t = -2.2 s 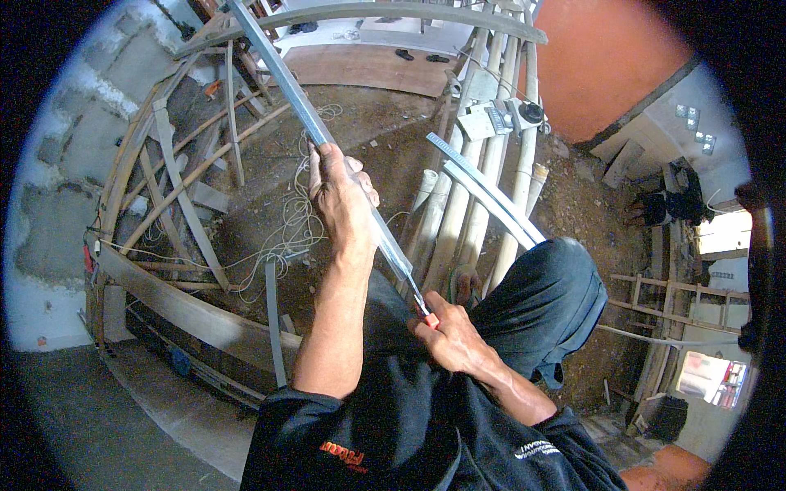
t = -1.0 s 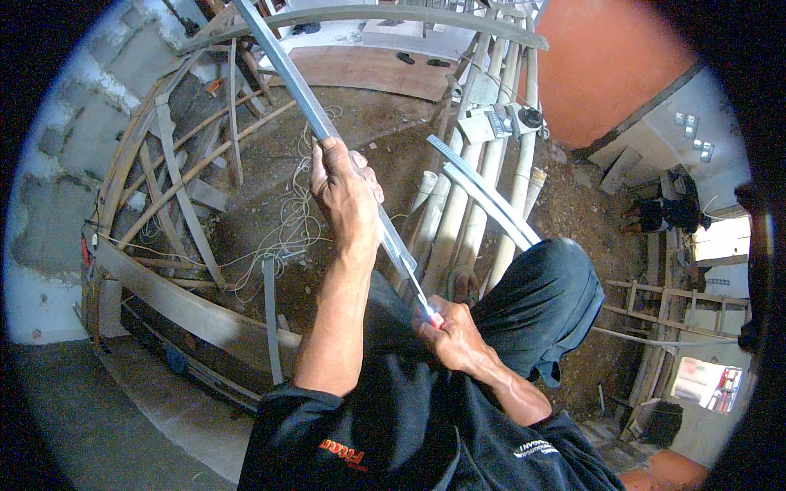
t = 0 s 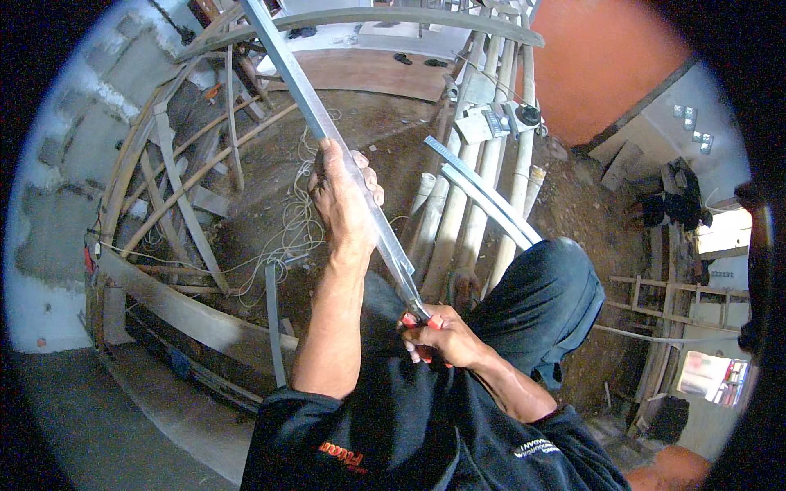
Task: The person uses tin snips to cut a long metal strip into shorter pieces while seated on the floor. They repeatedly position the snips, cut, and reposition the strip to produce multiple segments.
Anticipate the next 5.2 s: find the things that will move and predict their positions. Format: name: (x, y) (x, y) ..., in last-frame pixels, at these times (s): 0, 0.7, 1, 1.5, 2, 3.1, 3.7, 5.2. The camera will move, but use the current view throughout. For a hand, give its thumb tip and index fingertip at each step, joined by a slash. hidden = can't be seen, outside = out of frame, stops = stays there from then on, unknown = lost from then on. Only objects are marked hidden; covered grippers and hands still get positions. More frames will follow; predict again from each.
long silver metal channel strip: (332, 140) (350, 129) (320, 141) (325, 135) (301, 142) (311, 139) (320, 142) (301, 146)
left hand: (322, 138)/(351, 161) (354, 120)/(356, 142) (304, 134)/(327, 133) (313, 128)/(334, 123) (274, 142)/(317, 132) (299, 139)/(330, 137) (297, 134)/(340, 127) (282, 150)/(321, 141)
right hand: (411, 336)/(409, 330) (398, 309)/(414, 321) (396, 314)/(417, 319) (403, 324)/(414, 311) (406, 338)/(413, 332) (405, 319)/(413, 321) (410, 333)/(413, 342) (413, 328)/(424, 321)

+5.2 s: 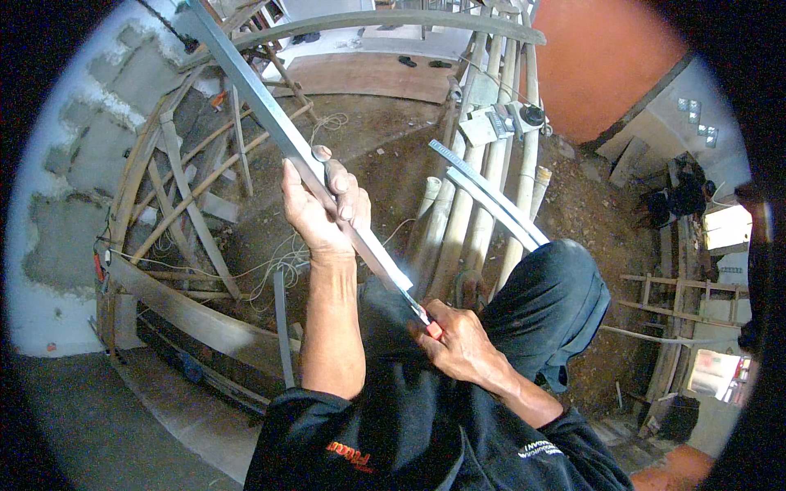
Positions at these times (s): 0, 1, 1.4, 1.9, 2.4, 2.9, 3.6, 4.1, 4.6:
long silver metal channel strip: (302, 157) (285, 173) (282, 173) (314, 157) (329, 141) (335, 136) (335, 139) (251, 165) (266, 165)
red-handled tin snips: (429, 324) (427, 328) (430, 329) (427, 322) (433, 317) (433, 317) (432, 319) (415, 335) (425, 326)
left hand: (284, 161)/(321, 151) (268, 175)/(306, 171) (266, 173)/(302, 172) (293, 158)/(337, 158) (305, 132)/(353, 144) (311, 125)/(360, 143) (308, 126)/(357, 143) (236, 163)/(260, 159) (247, 164)/(277, 144)
right hand: (418, 332)/(429, 326) (423, 333)/(430, 322) (420, 335)/(430, 331) (406, 330)/(418, 334) (411, 328)/(424, 342) (412, 329)/(424, 342) (413, 333)/(424, 344) (410, 345)/(413, 335) (429, 341)/(431, 329)

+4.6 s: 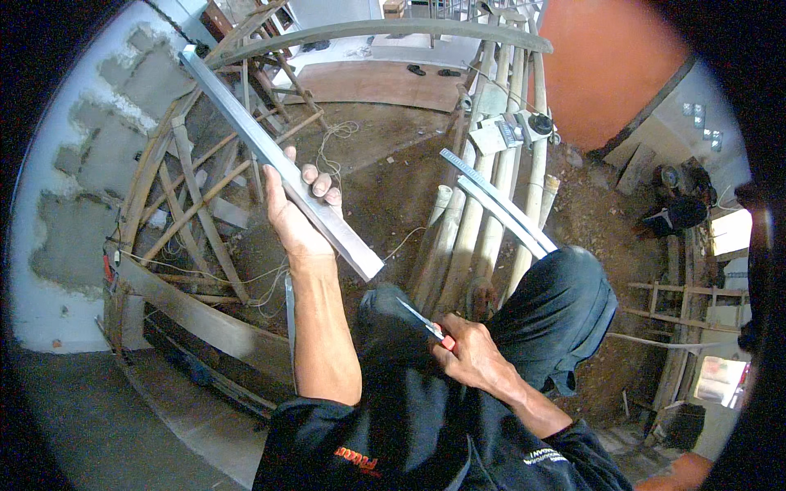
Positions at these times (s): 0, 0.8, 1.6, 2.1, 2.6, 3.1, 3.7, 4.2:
long silver metal channel strip: (282, 171) (320, 168) (329, 169) (331, 169) (336, 169) (335, 169) (331, 166) (329, 163)
left hand: (265, 169)/(294, 150) (344, 159)/(335, 177) (358, 163)/(349, 182) (358, 164)/(348, 183) (364, 163)/(352, 182) (364, 164)/(350, 181) (356, 160)/(349, 180) (357, 157)/(351, 175)
right hand: (440, 346)/(442, 335) (431, 336)/(431, 325) stops

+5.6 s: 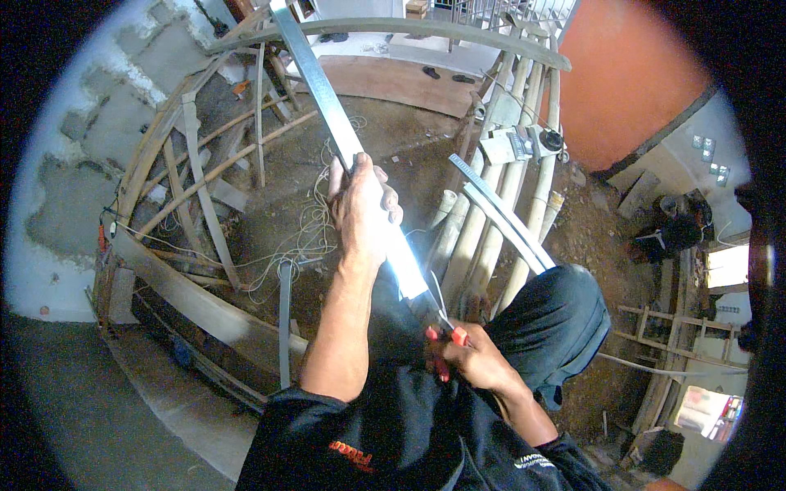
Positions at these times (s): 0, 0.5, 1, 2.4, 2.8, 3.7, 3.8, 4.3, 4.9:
long silver metal channel strip: (350, 149) (374, 176) (388, 179) (445, 176) (390, 179) (425, 206) (440, 215) (409, 205) (331, 204)
red-handled tin snips: (443, 328) (451, 349) (434, 355) (480, 335) (549, 293) (498, 322) (491, 320) (501, 296) (438, 289)
left hand: (355, 152)/(360, 163) (363, 160)/(377, 171) (380, 172)/(393, 182) (448, 175)/(455, 195) (382, 160)/(406, 160) (417, 193)/(432, 194) (432, 202)/(447, 204) (393, 181)/(414, 186) (322, 171)/(329, 190)
right hand: (436, 353)/(431, 347) (443, 332)/(456, 311) (429, 334)/(442, 311) (464, 327)/(463, 319) (477, 308)/(497, 284) (440, 330)/(461, 305) (435, 336)/(455, 311) (449, 316)/(465, 287) (418, 309)/(427, 297)

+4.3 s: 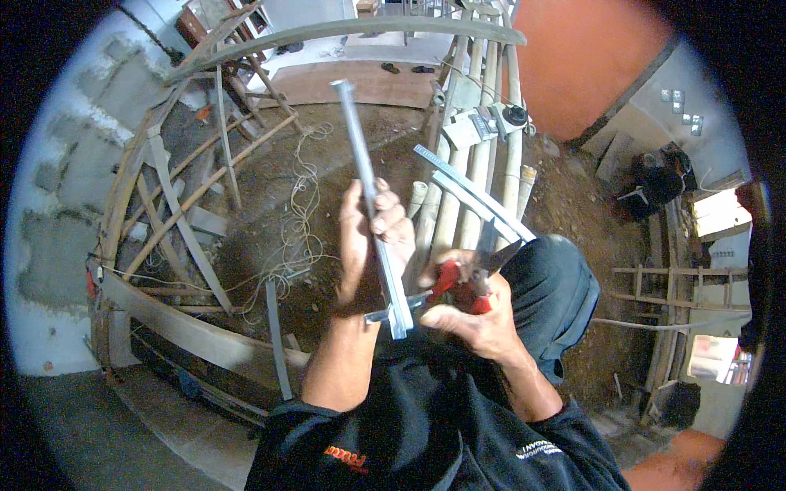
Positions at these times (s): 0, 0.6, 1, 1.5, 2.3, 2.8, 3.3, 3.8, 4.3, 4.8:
long silver metal channel strip: (372, 203) (297, 215) (312, 211) (323, 208) (334, 209) (306, 254) (327, 245) (316, 233) (303, 256) (317, 239)
red-handled tin snips: (476, 279) (416, 282) (416, 260) (424, 267) (426, 275) (442, 324) (462, 334) (435, 329) (433, 297) (479, 278)
left hand: (353, 182)/(373, 183) (283, 184)/(293, 202) (300, 190)/(308, 201) (311, 191)/(315, 206) (324, 197)/(327, 207) (307, 255)/(312, 255) (335, 252)/(340, 251) (333, 271)/(351, 263) (281, 232)/(308, 242) (304, 214)/(317, 217)
right hand: (427, 307)/(439, 275) (399, 304)/(406, 291) (410, 282)/(425, 257) (427, 278)/(436, 254) (422, 288)/(434, 261) (406, 347)/(416, 311) (421, 332)/(439, 313) (416, 327)/(417, 316) (392, 308)/(407, 281) (440, 283)/(452, 265)

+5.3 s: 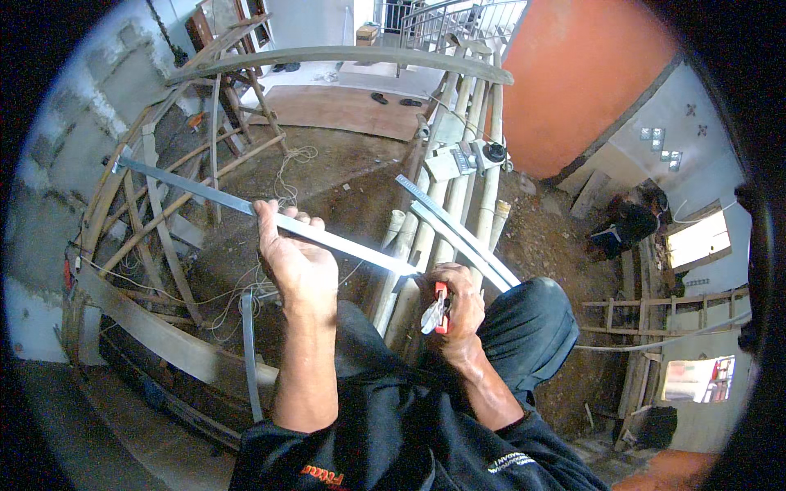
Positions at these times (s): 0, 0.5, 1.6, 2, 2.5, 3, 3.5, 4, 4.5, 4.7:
long silver metal channel strip: (270, 217) (210, 251) (214, 279) (211, 270) (238, 288) (220, 280) (226, 294) (257, 304) (268, 307) (258, 299)
red-handled tin snips: (437, 311) (424, 295) (392, 290) (368, 303) (366, 303) (367, 310) (357, 312) (361, 305) (368, 303) (371, 303)
left hand: (250, 202)/(275, 204) (192, 227)/(212, 235) (184, 255)/(209, 268) (214, 252)/(194, 235) (281, 271)/(243, 238) (257, 267)/(227, 232) (257, 275)/(222, 243) (282, 290)/(246, 251) (288, 291)/(251, 249) (277, 283)/(242, 240)
right hand: (429, 286)/(437, 275) (408, 316)/(404, 298) (374, 312)/(371, 306) (362, 321)/(375, 299) (363, 314)/(375, 302) (362, 325)/(367, 318) (356, 325)/(363, 312) (359, 319)/(369, 302) (361, 315)/(373, 312) (362, 314)/(373, 316)

